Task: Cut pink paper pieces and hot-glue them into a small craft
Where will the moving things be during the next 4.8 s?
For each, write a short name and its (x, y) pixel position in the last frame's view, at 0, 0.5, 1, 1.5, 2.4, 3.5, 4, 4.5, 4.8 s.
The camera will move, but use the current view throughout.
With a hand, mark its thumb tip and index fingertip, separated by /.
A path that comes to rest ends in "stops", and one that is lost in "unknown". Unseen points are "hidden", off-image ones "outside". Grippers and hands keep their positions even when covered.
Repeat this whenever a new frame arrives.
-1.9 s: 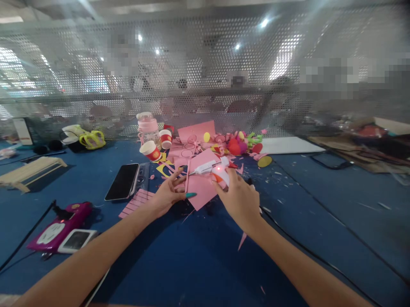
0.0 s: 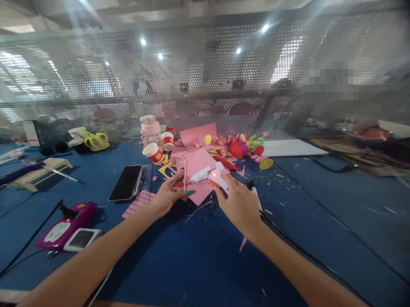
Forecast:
white hot glue gun: (213, 175) (213, 175) (237, 164) (255, 175) (265, 182) stops
large pink paper sheet: (199, 176) (198, 174) (204, 176) (214, 213) (219, 223) (213, 224) stops
left hand: (191, 194)/(187, 168) (191, 193)/(185, 167) (189, 194)/(186, 168) (183, 213)/(196, 193) unknown
right hand: (219, 186)/(221, 176) (219, 187)/(221, 177) (237, 173)/(250, 171) (248, 174)/(267, 167) (221, 194)/(231, 184) (218, 206)/(205, 182) (218, 207)/(205, 182) stops

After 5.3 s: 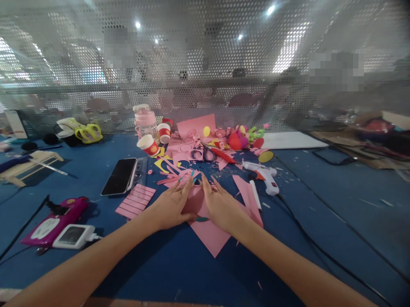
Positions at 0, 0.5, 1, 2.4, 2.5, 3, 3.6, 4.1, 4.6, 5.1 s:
large pink paper sheet: (209, 218) (209, 218) (209, 218) (203, 208) (203, 213) (209, 218) (208, 213) (210, 218) (210, 220) (212, 224)
red utility knife: (222, 154) (222, 154) (222, 154) (222, 154) (222, 154) (222, 154) (222, 154) (216, 148) (224, 152) (236, 158)
left hand: (196, 217)/(196, 177) (195, 216)/(193, 177) (196, 216)/(193, 178) (177, 183)/(174, 162) (175, 181)/(169, 160) (185, 188)/(185, 171) (179, 179)/(176, 166) (206, 239)/(214, 197) (208, 248)/(217, 202) (216, 249)/(218, 207)
right hand: (214, 204)/(201, 173) (214, 206)/(200, 176) (212, 206)/(199, 175) (203, 213)/(207, 168) (203, 227)/(201, 176) (203, 229)/(207, 177) (207, 193)/(211, 168) (217, 155)/(220, 147) unknown

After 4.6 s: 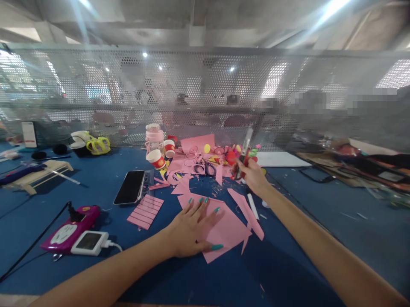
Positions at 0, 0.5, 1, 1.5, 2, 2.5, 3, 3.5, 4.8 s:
red utility knife: (224, 168) (235, 173) (224, 194) (218, 198) (218, 192) (214, 198) (210, 194) stops
left hand: (217, 250)/(222, 210) (223, 251)/(222, 215) (228, 260)/(227, 217) (217, 253)/(229, 221) unknown

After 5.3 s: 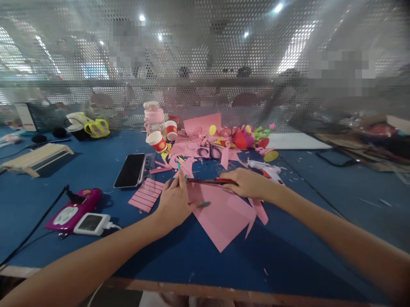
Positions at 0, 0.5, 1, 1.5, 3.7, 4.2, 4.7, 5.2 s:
red utility knife: (218, 181) (220, 182) (222, 182) (228, 183) (274, 187) (236, 182) (217, 180) (216, 179)
left hand: (203, 199)/(186, 167) (203, 199)/(186, 172) (202, 199)/(186, 172) (202, 200)/(189, 172) (204, 200)/(190, 174) (218, 227)/(227, 202) stops
right hand: (224, 185)/(223, 185) (225, 184)/(223, 186) (226, 184)/(220, 183) (232, 185)/(226, 184) (276, 190)/(266, 187) (239, 185)/(230, 181) (219, 183)/(215, 183) (220, 181)/(217, 183)

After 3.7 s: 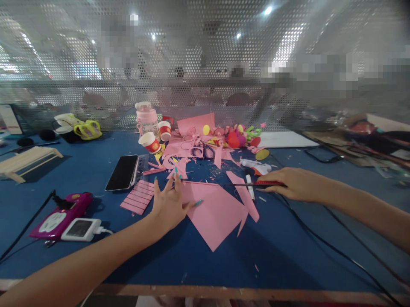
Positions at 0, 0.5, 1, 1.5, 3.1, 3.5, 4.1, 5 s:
large pink paper sheet: (213, 212) (210, 212) (209, 212) (209, 212) (210, 211) (181, 149) (168, 167) (168, 167)
red utility knife: (264, 184) (225, 180) (204, 178) (204, 178) (217, 160) (229, 155) (222, 170) (221, 174)
left hand: (197, 199)/(182, 174) (210, 225)/(218, 200) (209, 224)/(218, 201) (208, 224)/(218, 202) (204, 219)/(223, 208) (167, 173)/(165, 155) (196, 189)/(199, 171) (197, 191)/(197, 188)
right hand: (265, 186)/(256, 184) (230, 183)/(222, 179) (211, 182)/(207, 182) (212, 180)/(209, 182) (215, 176)/(220, 168) (221, 171)/(226, 169) (210, 185)/(219, 181) (212, 176)/(208, 162)

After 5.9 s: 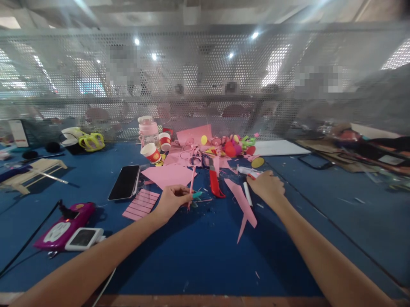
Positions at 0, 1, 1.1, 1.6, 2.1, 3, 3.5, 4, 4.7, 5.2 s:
white hot glue gun: (252, 174) (227, 166) (227, 166) (226, 166) (225, 166) (224, 168) (221, 170) (220, 171) (224, 167) (221, 170)
right hand: (249, 177)/(271, 175) (220, 177)/(232, 175) (220, 177)/(232, 176) (224, 175)/(232, 175) (225, 176)/(231, 176) (224, 177)/(231, 176) (225, 180)/(228, 176) (225, 180)/(228, 177) (228, 177)/(232, 175) (225, 180)/(229, 177)

